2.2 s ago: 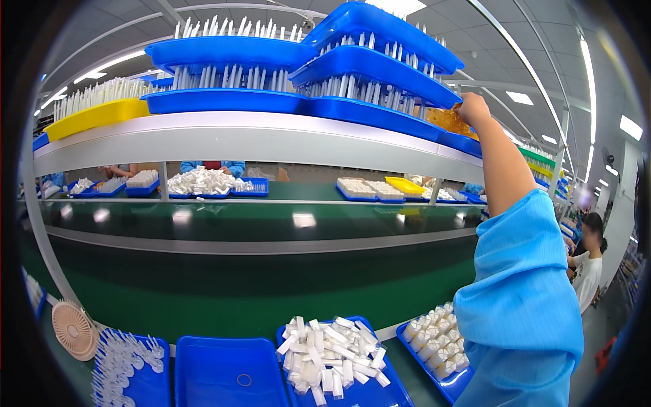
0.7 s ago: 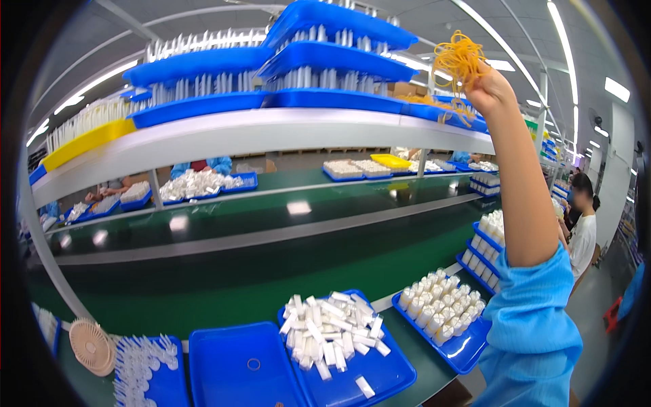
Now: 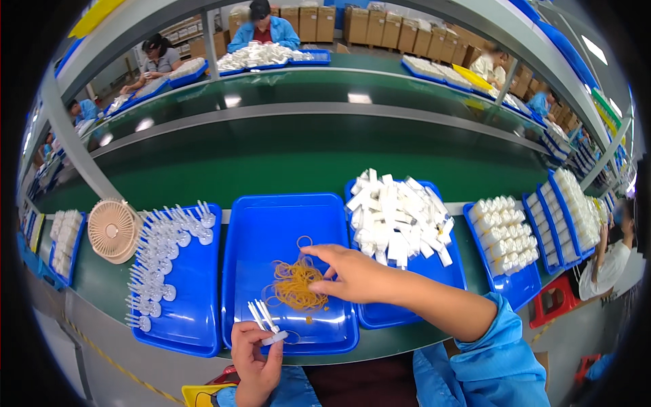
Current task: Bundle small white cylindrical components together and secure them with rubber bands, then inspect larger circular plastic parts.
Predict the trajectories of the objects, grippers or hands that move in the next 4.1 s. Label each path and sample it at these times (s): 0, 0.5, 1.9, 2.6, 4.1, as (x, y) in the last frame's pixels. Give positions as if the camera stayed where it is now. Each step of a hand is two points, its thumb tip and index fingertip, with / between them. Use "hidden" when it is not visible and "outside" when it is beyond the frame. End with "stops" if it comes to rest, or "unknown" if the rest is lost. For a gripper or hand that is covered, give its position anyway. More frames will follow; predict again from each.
clear pronged plastic holder: (269, 328) (337, 335) (362, 354) (360, 347) (370, 340)
small white sleeved component: (416, 294) (415, 293) (399, 321) (376, 339) (384, 338)
left hand: (281, 342)/(269, 335) (340, 351)/(335, 338) (355, 367)/(358, 358) (356, 360)/(352, 344) (367, 359)/(373, 354)
right hand: (315, 277)/(313, 252) (415, 300)/(418, 283) (400, 319)/(390, 290) (378, 341)/(371, 313) (404, 292)/(394, 276)

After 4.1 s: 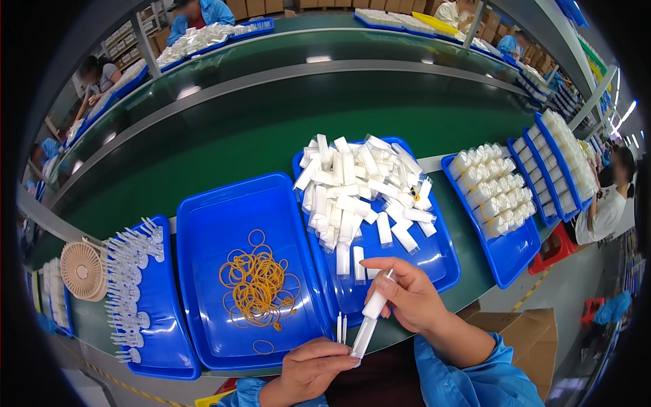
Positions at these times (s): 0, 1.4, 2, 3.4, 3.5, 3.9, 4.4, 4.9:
small white sleeved component: (378, 297) hidden (356, 335) hidden hidden hidden hidden hidden
small white sleeved component: (374, 274) (378, 280) (378, 297) (338, 329) (338, 328) (328, 328) (338, 332) (339, 333)
small white sleeved component: (384, 228) (384, 228) (384, 228) (382, 228) (382, 226) (379, 274) (358, 302) (356, 312)
left hand: (349, 363)/(352, 360) (346, 368)/(342, 360) (349, 368)/(358, 364) (342, 364)/(334, 358) (342, 364)/(333, 358) (342, 366)/(343, 358) (349, 371)/(354, 361) (349, 372)/(353, 362)
right hand: (378, 283)/(365, 263) (389, 284)/(380, 269) (383, 288)/(370, 260) (380, 245)/(386, 219) (381, 242)/(386, 219) (384, 272)/(381, 260) (361, 294)/(345, 270) (368, 304)/(351, 278)

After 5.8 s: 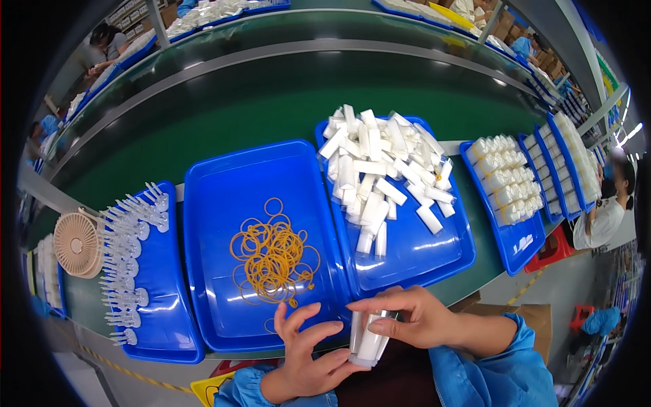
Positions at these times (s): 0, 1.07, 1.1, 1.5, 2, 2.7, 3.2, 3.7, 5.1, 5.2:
clear pronged plastic holder: (366, 346) (259, 340) (257, 339) (270, 382) (296, 330) (419, 315) (514, 230) (518, 233) stops
clear pronged plastic holder: hidden hidden hidden hidden (157, 199) (157, 199) (157, 199) (154, 201) (372, 328) (373, 326)
small white sleeved component: (429, 219) (429, 219) (429, 219) (429, 219) (429, 219) (429, 219) (429, 219) (429, 219) (390, 274) (390, 278)
single yellow rubber band: hidden (282, 276) (286, 283) (333, 325) (348, 363) (417, 315) hidden hidden hidden hidden
left hand: (367, 365)/(350, 352) (296, 344)/(279, 329) (295, 342)/(277, 327) outside/(291, 397) (335, 340)/(258, 270) (384, 360)/(409, 347) (161, 297)/(156, 283) (159, 227)/(161, 213) (356, 339)/(356, 333) (358, 339)/(360, 332)
right hand: (373, 330)/(353, 308) (285, 273)/(290, 263) (288, 279)/(293, 270) (365, 270)/(348, 302) (414, 371)/(377, 361) (421, 332)/(427, 298) (509, 234)/(524, 216) (444, 228)/(441, 210) (400, 272)/(380, 230) (399, 280)/(387, 235)

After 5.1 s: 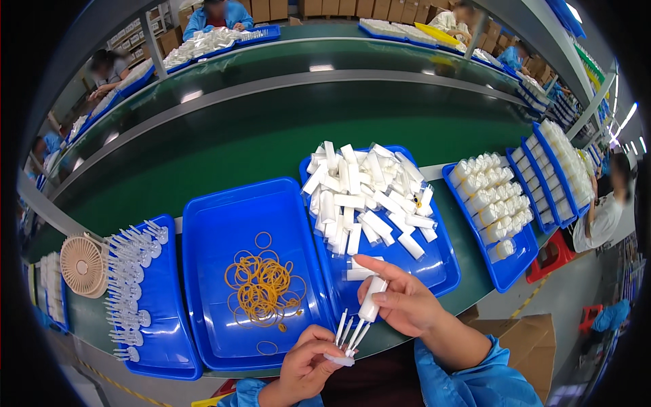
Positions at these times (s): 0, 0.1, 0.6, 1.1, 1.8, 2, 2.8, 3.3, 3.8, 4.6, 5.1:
clear pronged plastic holder: (345, 348) (345, 346) (347, 351) (342, 352) (353, 350) (354, 349) (350, 362) (348, 364) (348, 355) (360, 354) (354, 350)
small white sleeved component: (372, 299) (372, 303) (370, 344) (353, 338) (365, 343) (366, 341) (361, 359) (360, 351) (358, 342) hidden hidden
small white sleeved component: (359, 274) (359, 274) (359, 274) (355, 286) (374, 282) (371, 300) (387, 334) (361, 354) (347, 337) hidden hidden
small white sleeved component: (363, 261) (363, 261) (363, 261) (363, 261) (363, 261) (363, 261) (363, 261) (363, 261) (375, 288) (379, 329) (359, 338)
left hand: (340, 359)/(339, 354) (341, 359)/(342, 352) (343, 368)/(339, 355) (342, 367)/(344, 360) (355, 370)/(360, 362) (354, 366)/(359, 359) (342, 371)/(341, 364) (342, 369)/(340, 362) (350, 372)/(348, 364) (354, 375)/(359, 370) (345, 363)/(339, 359)
right hand: (376, 298)/(358, 259) (377, 305)/(365, 263) (375, 346)/(361, 313) (369, 287)/(366, 278) (363, 294)/(359, 252) (369, 302)/(355, 256) (388, 331)/(376, 294) (368, 356)/(347, 325) (374, 295)/(367, 251) (379, 332)/(367, 292) (385, 310)/(383, 276)

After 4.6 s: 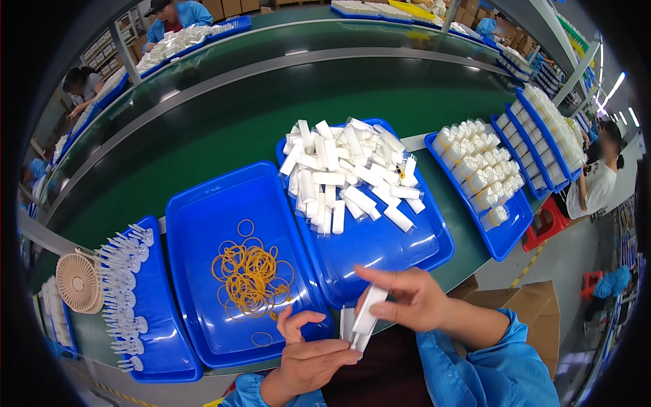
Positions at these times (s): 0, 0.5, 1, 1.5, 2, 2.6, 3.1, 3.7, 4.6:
clear pronged plastic holder: (353, 338) (345, 334) (344, 334) (350, 339) (350, 350) (332, 364) (275, 352) (245, 352) (315, 353)
small white sleeved component: (370, 309) (353, 320) (355, 323) (360, 332) (355, 343) hidden hidden hidden hidden
small white sleeved component: (399, 219) (399, 219) (384, 257) (355, 293) (356, 310) (334, 361) hidden hidden hidden
single yellow rubber band: hidden hidden hidden hidden hidden hidden (256, 263) (266, 315) (330, 345)
left hand: (352, 359)/(356, 354) (342, 348)/(335, 344) (348, 353)/(349, 346) (352, 358)/(356, 351) (355, 366)/(354, 359) (348, 382)/(256, 340) (308, 368)/(295, 350) (274, 373)/(262, 354) (325, 346)/(285, 319)
right hand: (372, 312)/(356, 271) (377, 288)/(371, 252) (384, 264)/(375, 239) (357, 289)/(334, 255) (360, 306)/(333, 276) (345, 359)/(305, 337) (267, 265)/(251, 257) (269, 311)/(273, 304) (333, 369)/(298, 335)

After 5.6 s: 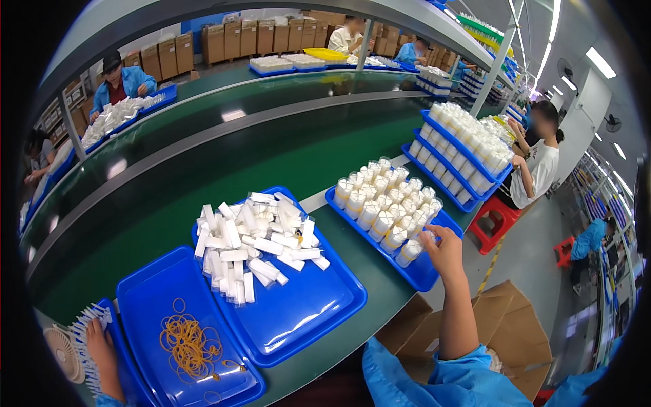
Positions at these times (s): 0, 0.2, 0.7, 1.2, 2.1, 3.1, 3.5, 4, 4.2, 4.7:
clear pronged plastic holder: (102, 314) (99, 311) (122, 363) (256, 391) (266, 392) (271, 387) (272, 387) (276, 392) (278, 395) (271, 398)
small white sleeved component: hidden hidden (301, 254) (275, 334) (280, 375) (282, 376) (283, 377) (288, 386) (291, 396) hidden
small white sleeved component: hidden hidden hidden hidden hidden (266, 339) (265, 344) (275, 362) (283, 370) (278, 386)
left hand: (103, 335)/(95, 319) (101, 326)/(95, 314) (140, 381)/(134, 379) (266, 404)/(264, 400) (274, 398)/(267, 394) (287, 404)/(282, 396) (286, 406)/(282, 397) outside/(287, 405) outside outside/(264, 402)
right hand: (422, 236)/(428, 228) (428, 232)/(435, 223) (311, 260)/(310, 251) (277, 331)/(264, 309) (283, 371)/(261, 346) (266, 337)/(248, 304) (264, 337)/(245, 317) (280, 360)/(258, 338) (286, 366)/(263, 344) (282, 384)/(261, 364)

